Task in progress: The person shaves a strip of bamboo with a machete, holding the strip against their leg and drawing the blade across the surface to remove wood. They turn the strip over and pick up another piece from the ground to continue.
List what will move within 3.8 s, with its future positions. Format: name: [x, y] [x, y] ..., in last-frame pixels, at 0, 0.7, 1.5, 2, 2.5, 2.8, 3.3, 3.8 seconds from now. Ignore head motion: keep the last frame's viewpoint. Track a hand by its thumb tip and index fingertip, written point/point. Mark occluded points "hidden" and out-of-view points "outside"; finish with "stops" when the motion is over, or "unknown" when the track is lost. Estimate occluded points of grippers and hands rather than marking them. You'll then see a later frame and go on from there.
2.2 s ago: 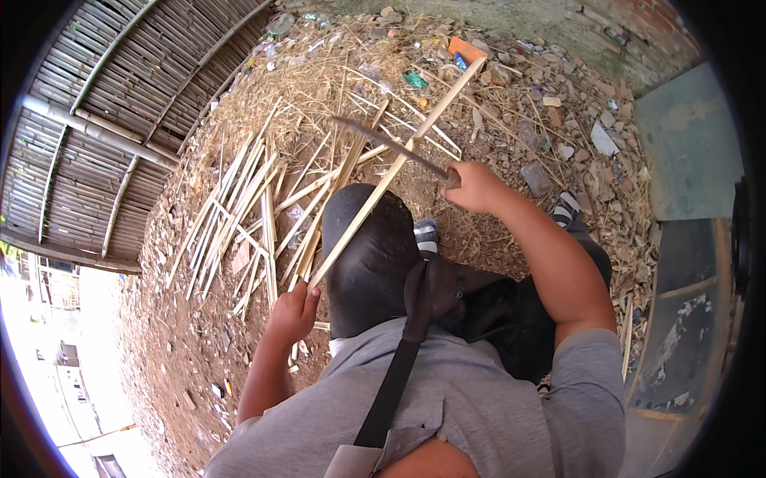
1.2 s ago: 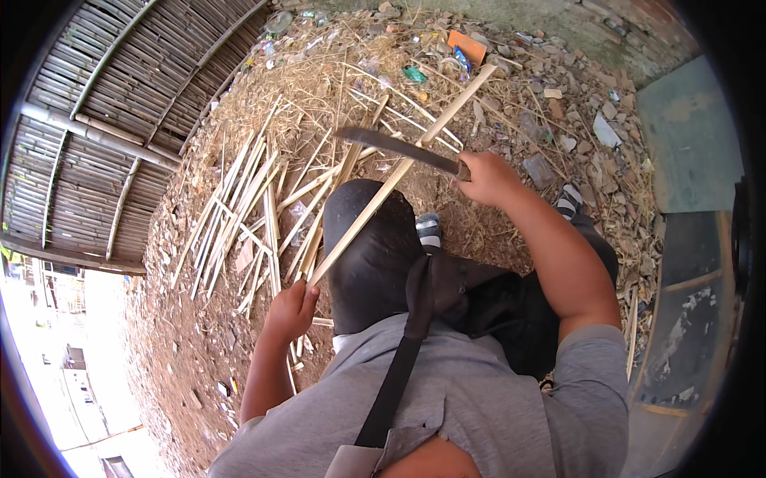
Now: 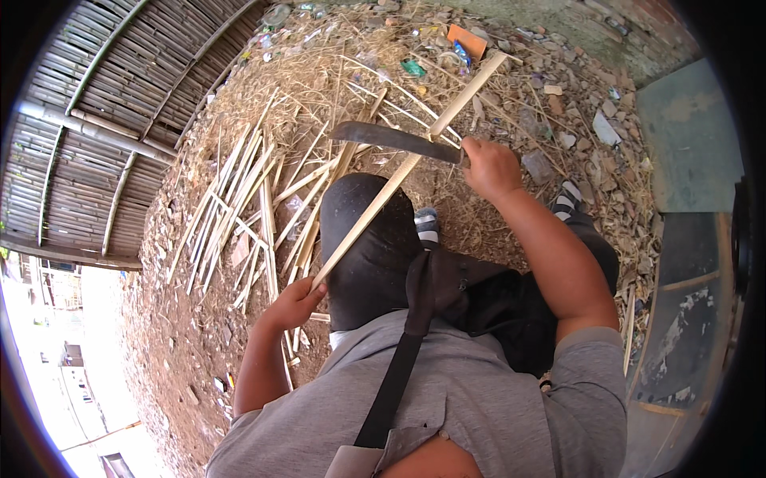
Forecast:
machete with wooden handle: [405, 141] [392, 180] [408, 138] [401, 156] [414, 148] [424, 148] [409, 135] [404, 130]
left hand: [328, 287]/[321, 297] [310, 282]/[305, 272] [313, 289]/[313, 270] [313, 289]/[312, 271] [322, 287]/[317, 290] [324, 285]/[322, 289] stops
right hand: [467, 166]/[469, 150] [460, 189]/[457, 180] [467, 170]/[472, 160] [457, 182]/[462, 170] [481, 173]/[480, 160] [488, 165]/[496, 153] [477, 162]/[485, 150] [455, 175]/[465, 164]

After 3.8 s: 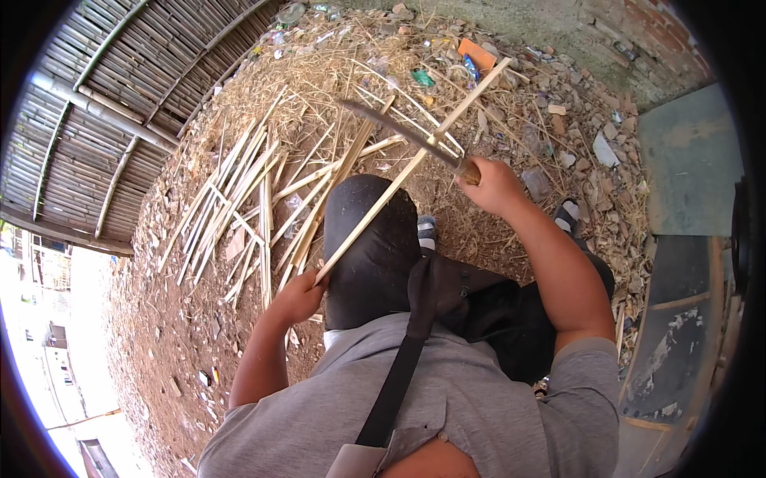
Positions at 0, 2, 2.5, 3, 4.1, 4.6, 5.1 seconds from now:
machete with wooden handle: [413, 136] [408, 144] [423, 148] [420, 147] [403, 151] [491, 100] [427, 133]
long pale bamboo strip with a node: [414, 161] [402, 160] [408, 170] [407, 169] [388, 167] [384, 169] [398, 178]
left hand: [324, 281]/[321, 283] [309, 292]/[315, 286] [303, 289]/[307, 283] [310, 287]/[313, 283] [294, 293]/[300, 287] [293, 296]/[297, 295] [299, 293]/[304, 290]
right hand: [459, 184]/[469, 174] [456, 195]/[463, 186] [481, 177]/[485, 165] [474, 189]/[475, 175] [469, 177]/[472, 166] [517, 159]/[519, 152] [480, 181]/[485, 178]

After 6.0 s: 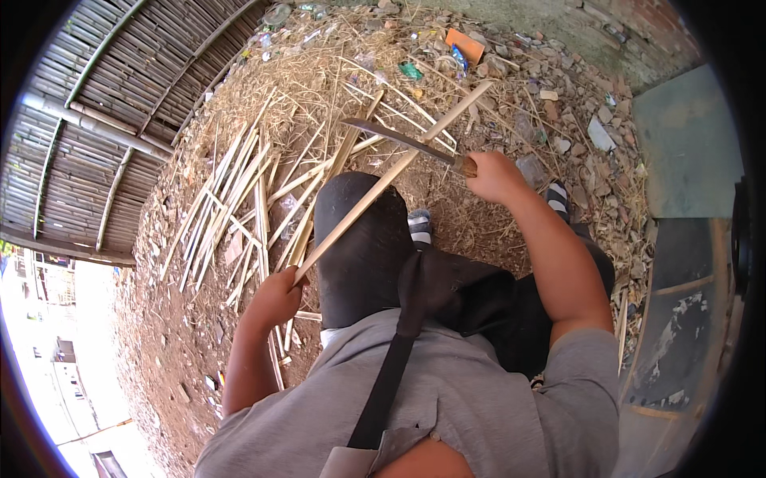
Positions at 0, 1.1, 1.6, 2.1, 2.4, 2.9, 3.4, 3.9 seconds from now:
machete with wooden handle: [414, 143] [348, 204] [410, 142] [388, 158] [380, 204] [410, 141] [399, 133] [436, 93]
long pale bamboo strip with a node: [396, 168] [390, 165] [405, 173] [400, 164] [402, 168] [395, 159] [397, 152] [406, 160]
left hand: [295, 288]/[303, 286] [299, 294]/[305, 288] [305, 289]/[308, 284] [306, 290]/[310, 282] [305, 292]/[311, 285] [314, 286]/[309, 284] [318, 279]/[309, 287] [320, 280]/[305, 277]
right hand: [471, 179]/[471, 171] [442, 195]/[439, 182] [467, 181]/[468, 170] [451, 185]/[453, 171] [457, 199]/[453, 187] [471, 173]/[472, 153] [452, 174]/[465, 160] [473, 153]/[485, 139]

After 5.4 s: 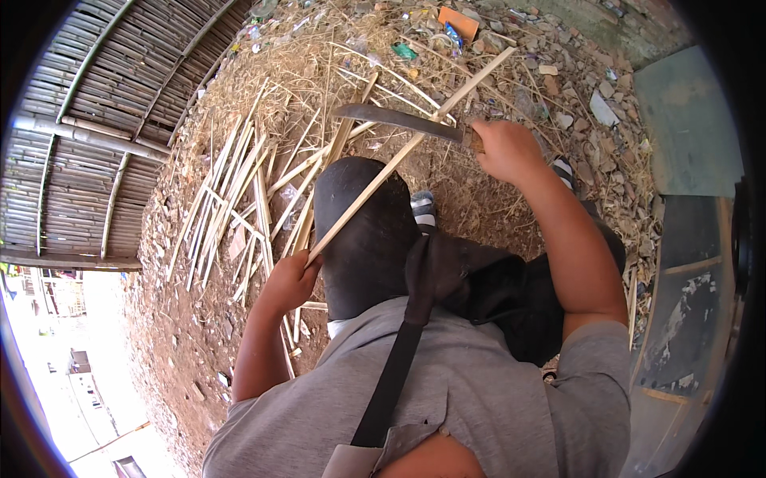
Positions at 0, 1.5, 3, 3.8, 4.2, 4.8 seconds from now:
machete with wooden handle: [413, 122] [477, 75] [431, 121] [369, 176] [427, 113] [423, 130]
long pale bamboo strip with a node: [410, 145] [395, 158] [415, 146] [406, 146] [412, 148] [409, 157]
left hand: [320, 260]/[308, 269] [308, 257]/[299, 269] [316, 253]/[302, 261] [310, 254]/[295, 264] [310, 252]/[298, 255] [309, 253]/[296, 258]
right hand: [487, 151]/[483, 138] [512, 130]/[511, 123] [487, 161]/[486, 151] [456, 169]/[458, 156] [476, 159]/[477, 147] [480, 151]/[480, 143]

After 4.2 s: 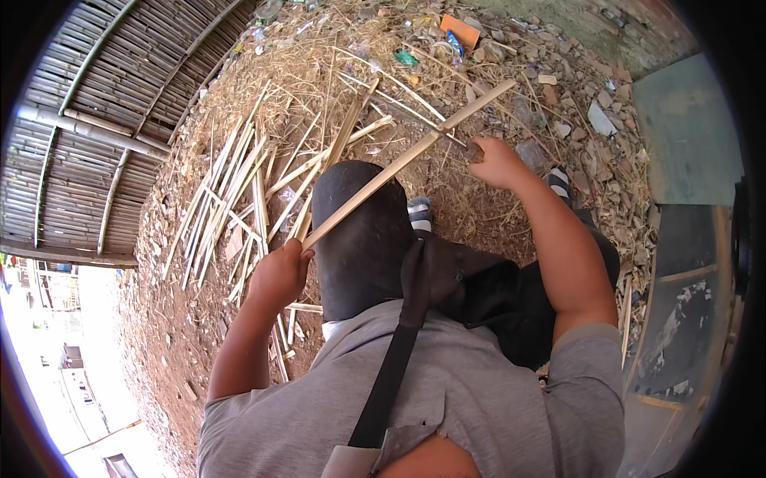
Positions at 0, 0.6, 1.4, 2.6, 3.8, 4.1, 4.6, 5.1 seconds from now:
machete with wooden handle: [425, 121] [421, 137] [421, 113] outside outside [424, 2] [456, 46] [387, 157]
long pale bamboo strip with a node: [409, 154] [407, 163] [411, 145] [421, 32] outside [345, 51] [415, 115] [410, 121]
left hand: [307, 255]/[295, 257] [306, 256]/[293, 260] [312, 258]/[301, 261] [312, 187]/[301, 193] [366, 122]/[339, 83] [216, 93]/[160, 78] [268, 158]/[254, 155] [326, 232]/[304, 244]
right hand: [472, 166]/[473, 155] [476, 159]/[476, 150] [461, 162]/[466, 141] [462, 79]/[458, 68] [398, 30]/[409, 10] [484, 72]/[491, 52] [521, 99]/[528, 88] [467, 170]/[471, 155]

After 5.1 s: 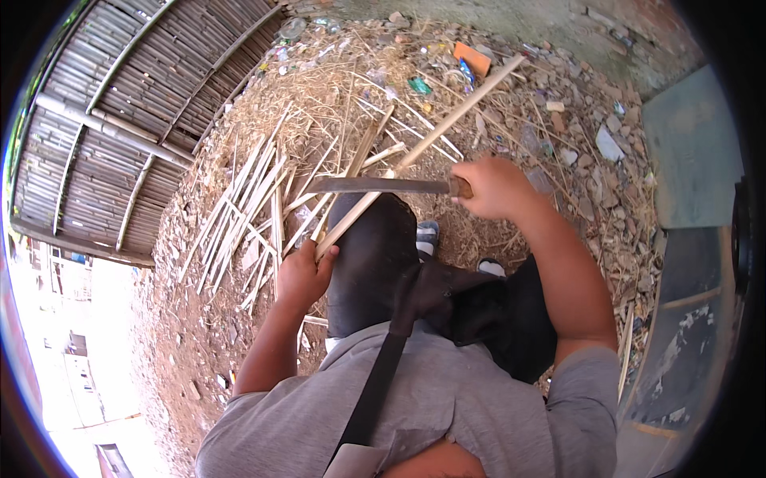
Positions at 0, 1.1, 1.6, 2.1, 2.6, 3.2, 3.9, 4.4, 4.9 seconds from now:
machete with wooden handle: [389, 185] [555, 167] [565, 201] [559, 202] [557, 206] [554, 205] [555, 205] [549, 197] [476, 75]
long pale bamboo strip with a node: [419, 148] [219, 208] [230, 213] stops
wide brownish bamboo strip: [353, 171] [353, 171] [353, 171] [346, 189] [354, 201] [337, 189] [320, 189] [320, 189] hidden
pale flat bamboo strip: hidden [312, 245] [312, 245] [308, 253] [319, 288] [324, 261] [323, 274] [287, 230] [293, 142]
left hand: [332, 250]/[312, 258] [304, 291]/[289, 291] [323, 265]/[307, 260] [326, 266]/[312, 260] [343, 276]/[332, 271] [315, 255]/[309, 251] [323, 289]/[315, 285] [291, 260]/[286, 263] [289, 182]/[289, 184]
right hand: [461, 199]/[466, 185] [579, 221]/[586, 214] [588, 246]/[599, 239] [578, 246]/[591, 239] [581, 246]/[591, 239] [579, 246]/[588, 240] [579, 246]/[589, 241] [572, 240]/[584, 231] [489, 158]/[501, 143]

